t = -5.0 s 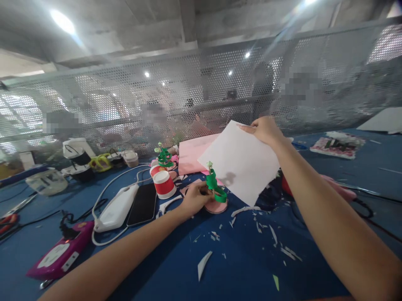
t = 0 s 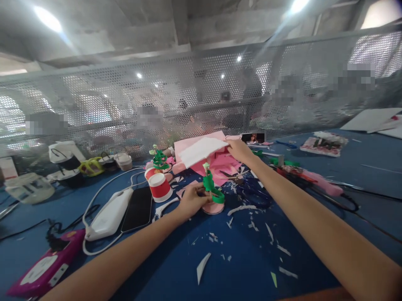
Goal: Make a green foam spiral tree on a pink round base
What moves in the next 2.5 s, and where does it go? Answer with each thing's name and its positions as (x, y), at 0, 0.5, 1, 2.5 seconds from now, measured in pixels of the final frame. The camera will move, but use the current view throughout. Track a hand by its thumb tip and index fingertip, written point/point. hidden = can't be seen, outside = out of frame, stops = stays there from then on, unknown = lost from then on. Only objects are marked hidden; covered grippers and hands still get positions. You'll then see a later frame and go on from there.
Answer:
white foam sheet: hidden (203, 147) (198, 161) (198, 161)

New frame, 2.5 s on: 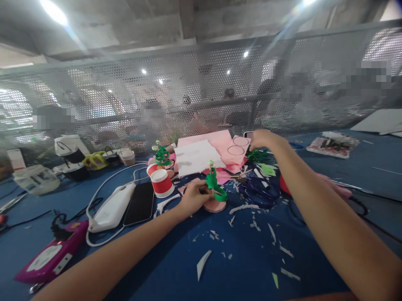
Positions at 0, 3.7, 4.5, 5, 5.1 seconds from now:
green foam piece: hidden hidden (236, 173) (242, 175) (245, 171)

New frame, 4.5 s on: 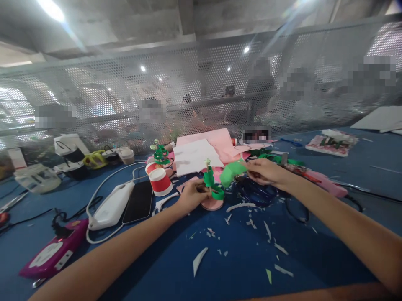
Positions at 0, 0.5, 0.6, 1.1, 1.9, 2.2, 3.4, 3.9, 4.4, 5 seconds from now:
green foam piece: (232, 172) (238, 174) (241, 170) (236, 174) (237, 173) (232, 172) (236, 173) (237, 170) (239, 175) (240, 175)
right hand: (240, 163)/(253, 174) (251, 164)/(257, 171) (249, 165)/(254, 173) (246, 165)/(256, 173) (247, 164)/(253, 172) (247, 163)/(254, 171) (245, 163)/(251, 172) (246, 161)/(251, 170) (245, 162)/(252, 171) (245, 165)/(255, 176)

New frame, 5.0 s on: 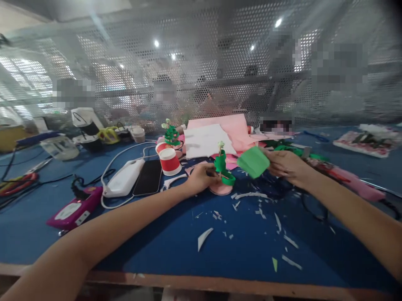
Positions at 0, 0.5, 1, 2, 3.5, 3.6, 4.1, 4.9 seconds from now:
green foam piece: (254, 162) (249, 167) (252, 162) (256, 159) (251, 172) (256, 167) (256, 161) (255, 167)

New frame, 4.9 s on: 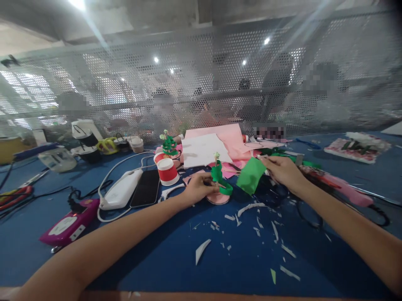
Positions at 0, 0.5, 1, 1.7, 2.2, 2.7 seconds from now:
green foam piece: (251, 176) (248, 170) (248, 166) (248, 171) (255, 162) (251, 172)

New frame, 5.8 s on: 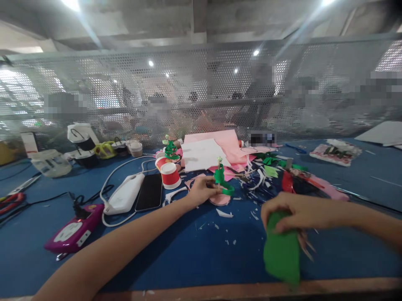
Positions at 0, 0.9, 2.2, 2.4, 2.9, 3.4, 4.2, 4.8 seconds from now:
green foam piece: (282, 250) (269, 176) (264, 172) (269, 238) (268, 201) (251, 165) (248, 186) (263, 184)
left hand: (223, 192)/(218, 190) (223, 192)/(220, 189) (223, 191)/(220, 188) (223, 191)/(220, 188) (224, 191)/(221, 188) (225, 191)/(223, 186) (225, 190)/(223, 184) (225, 191)/(222, 183)
right hand: (274, 227)/(269, 221) (264, 169)/(266, 166) (263, 171)/(258, 170) (263, 219)/(257, 218) (260, 190)/(253, 187) (254, 161)/(253, 157) (251, 175)/(257, 179) (256, 166)/(264, 184)

